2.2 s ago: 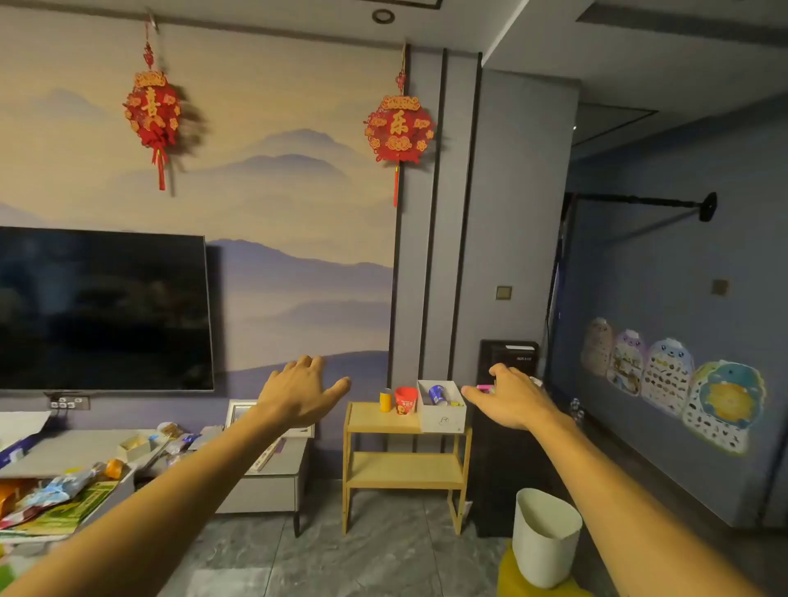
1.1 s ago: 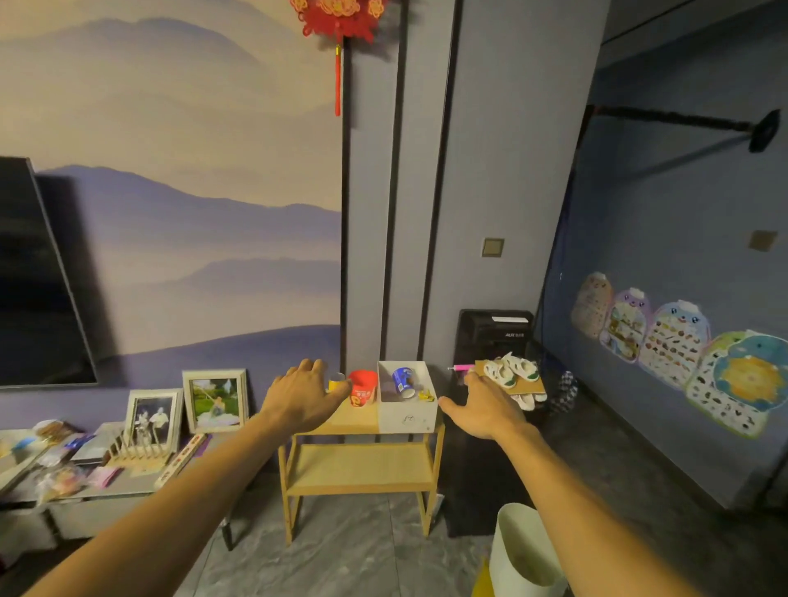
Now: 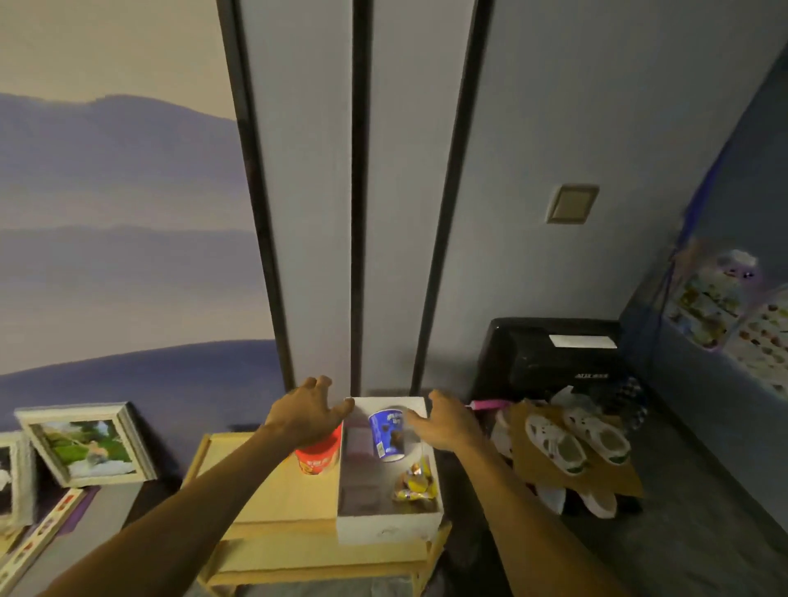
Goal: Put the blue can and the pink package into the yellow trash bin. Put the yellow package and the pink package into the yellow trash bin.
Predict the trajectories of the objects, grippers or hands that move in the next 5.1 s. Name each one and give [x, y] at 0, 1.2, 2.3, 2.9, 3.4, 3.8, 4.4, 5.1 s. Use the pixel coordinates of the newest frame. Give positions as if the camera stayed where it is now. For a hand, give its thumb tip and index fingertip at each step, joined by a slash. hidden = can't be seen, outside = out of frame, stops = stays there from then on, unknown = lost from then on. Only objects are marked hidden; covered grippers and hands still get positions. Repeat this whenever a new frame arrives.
blue snack can: [388, 433] [392, 438] [474, 399] outside outside outside outside outside
small pink package: hidden [367, 436] [420, 372] [642, 596] outside outside outside outside
left hand: [355, 395]/[330, 378] [364, 444]/[364, 446] [406, 378]/[409, 369] [624, 594]/[623, 569] outside outside outside [563, 461]/[540, 412]
right hand: [404, 408]/[427, 403] [382, 445]/[411, 420] [441, 401]/[493, 388] outside outside outside outside [629, 492]/[697, 477]

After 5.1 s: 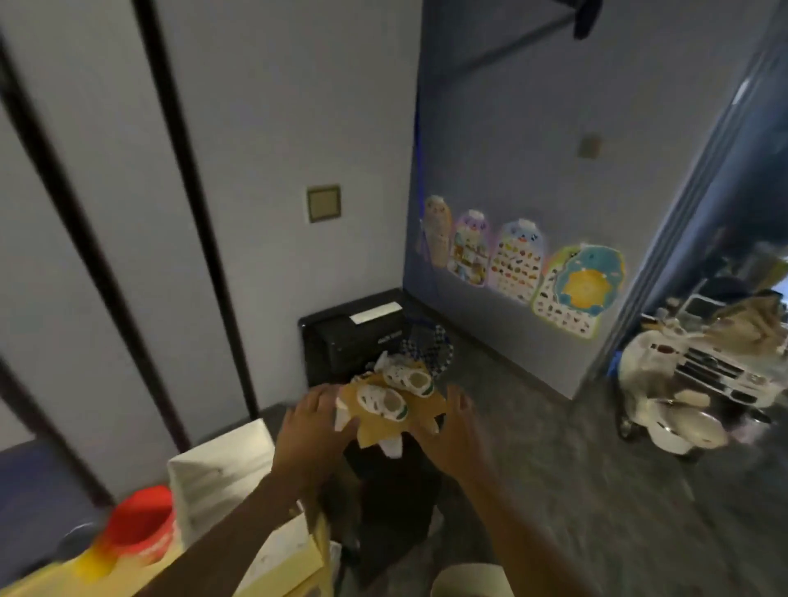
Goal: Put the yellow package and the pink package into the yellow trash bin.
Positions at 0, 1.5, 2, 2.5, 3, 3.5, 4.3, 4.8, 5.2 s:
small pink package: [217, 551] [217, 551] [233, 535] [187, 442] [296, 408] [456, 486] [487, 570] hidden hidden
yellow snack package: [270, 507] [270, 507] [259, 527] [243, 450] [359, 426] [504, 516] outside outside outside
left hand: [360, 414]/[339, 384] [243, 564]/[234, 539] [236, 535]/[235, 541] [186, 437]/[199, 429] [289, 407]/[293, 418] [450, 477]/[445, 475] [491, 566]/[480, 572] [504, 552]/[492, 505] [506, 494]/[490, 442]
right hand: [406, 413]/[446, 380] [273, 521]/[258, 508] [269, 517]/[261, 510] [230, 446]/[238, 439] [351, 424]/[360, 417] [515, 512]/[512, 512] outside [523, 577]/[566, 560] [559, 519]/[610, 496]

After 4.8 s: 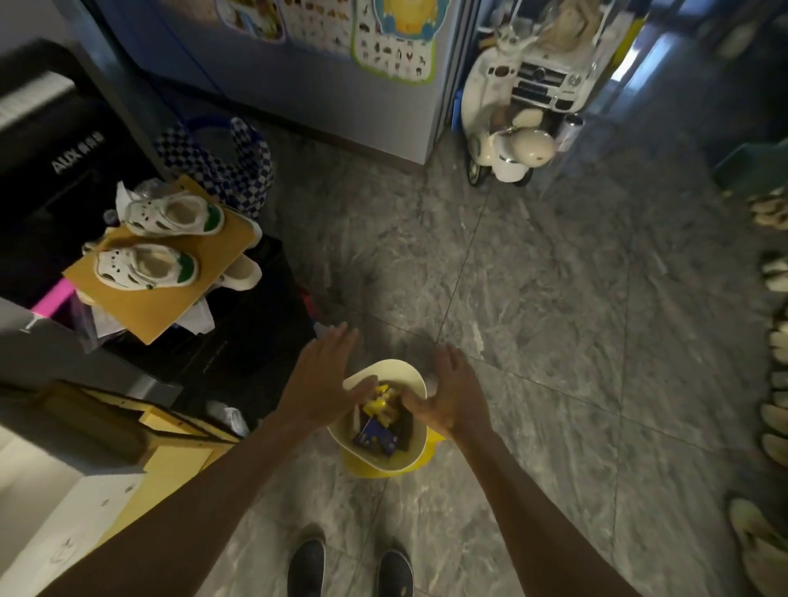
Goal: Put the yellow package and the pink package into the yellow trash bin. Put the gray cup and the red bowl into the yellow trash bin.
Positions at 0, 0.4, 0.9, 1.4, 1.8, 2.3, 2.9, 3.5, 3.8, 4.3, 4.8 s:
yellow cup with gray top: outside outside outside outside outside outside outside outside outside outside [312, 448]
red bowl: outside outside outside outside outside outside outside outside outside [9, 515] [394, 447]
left hand: [375, 373]/[352, 328] [338, 341]/[299, 272] outside unknown
right hand: [401, 385]/[441, 343] [416, 339]/[474, 274] [57, 404]/[143, 267] outside outside outside outside outside outside outside/[28, 398] [362, 511]/[420, 378]

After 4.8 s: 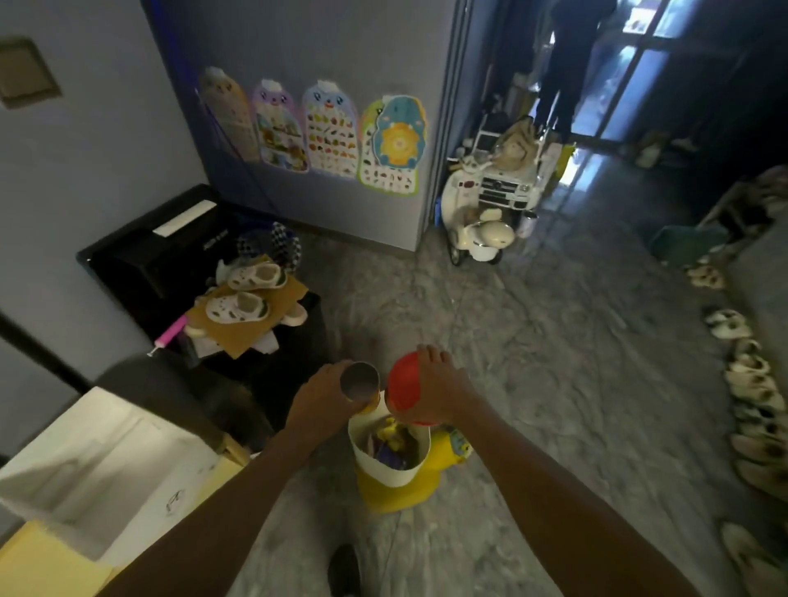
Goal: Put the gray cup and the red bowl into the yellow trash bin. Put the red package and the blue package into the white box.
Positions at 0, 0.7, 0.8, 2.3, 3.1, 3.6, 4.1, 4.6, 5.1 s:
yellow cup with gray top: [361, 384] [377, 382] [378, 391] hidden hidden hidden hidden hidden hidden
left hand: [378, 396]/[359, 371] [391, 382]/[379, 372] [392, 388]/[379, 382] [341, 174]/[307, 142] outside unknown
right hand: [391, 417]/[420, 347] [398, 410]/[415, 362] [397, 415]/[413, 369] [407, 167]/[441, 134] outside unknown

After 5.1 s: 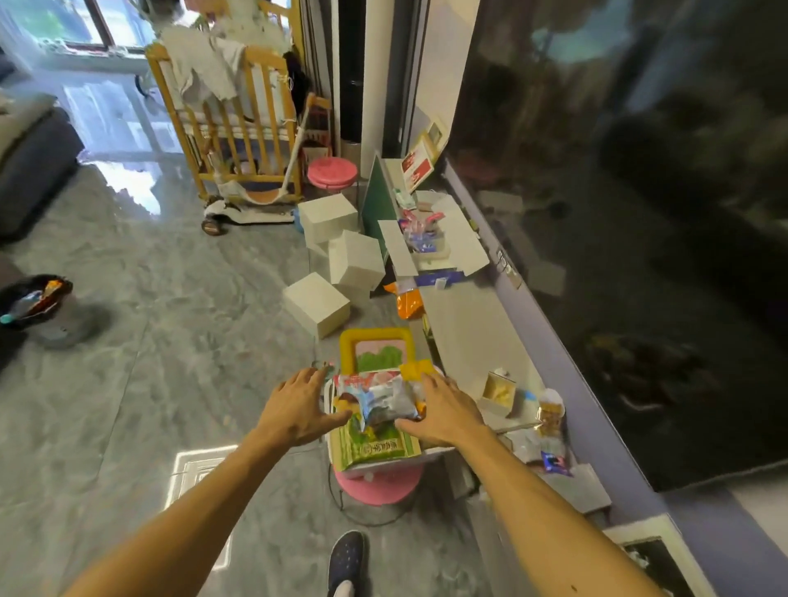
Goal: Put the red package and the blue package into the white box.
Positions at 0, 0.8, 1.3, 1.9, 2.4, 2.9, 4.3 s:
red snack package: [357, 383] [357, 383] [371, 377] [394, 282] [444, 223] [593, 299] hidden
blue snack package: [383, 402] [383, 402] [375, 396] [439, 280] [503, 245] [676, 374] hidden
left hand: [356, 409]/[329, 367] [353, 402]/[346, 362] [356, 397]/[349, 377] [398, 309]/[366, 293] [429, 260]/[412, 218] [549, 334]/[552, 276] unknown
right hand: [393, 418]/[422, 369] [391, 426]/[378, 384] [388, 410]/[383, 375] [437, 303]/[455, 277] [490, 273]/[531, 245] [639, 404]/[729, 397] unknown

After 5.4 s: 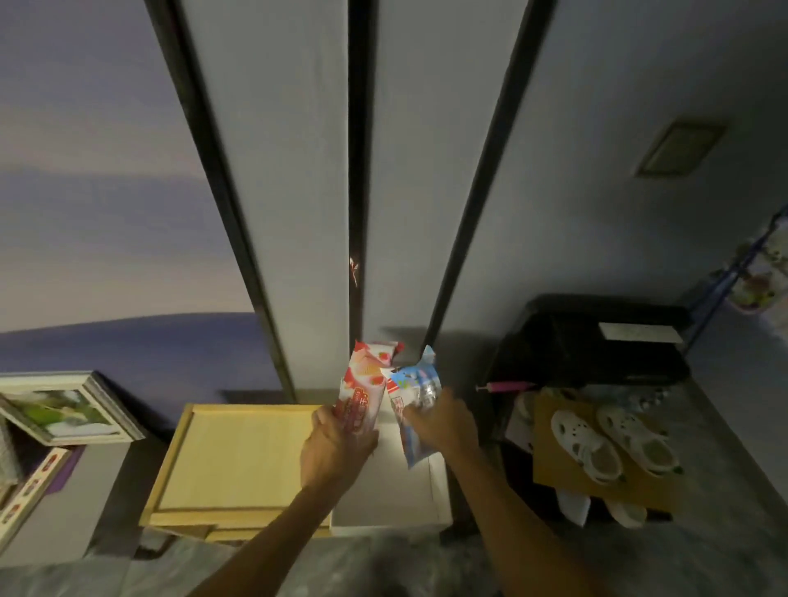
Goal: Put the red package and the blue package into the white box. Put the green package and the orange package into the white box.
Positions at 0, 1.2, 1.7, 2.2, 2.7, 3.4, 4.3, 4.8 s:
red snack package: [364, 386] [372, 419] [362, 445] hidden hidden hidden hidden hidden
blue snack package: [415, 400] [401, 421] [401, 438] hidden hidden hidden hidden hidden
left hand: [379, 428]/[339, 415] [391, 441]/[353, 418] [249, 365]/[190, 327] outside outside unknown
right hand: [403, 402]/[431, 400] [379, 423]/[402, 407] [329, 344]/[360, 285] outside outside outside outside outside

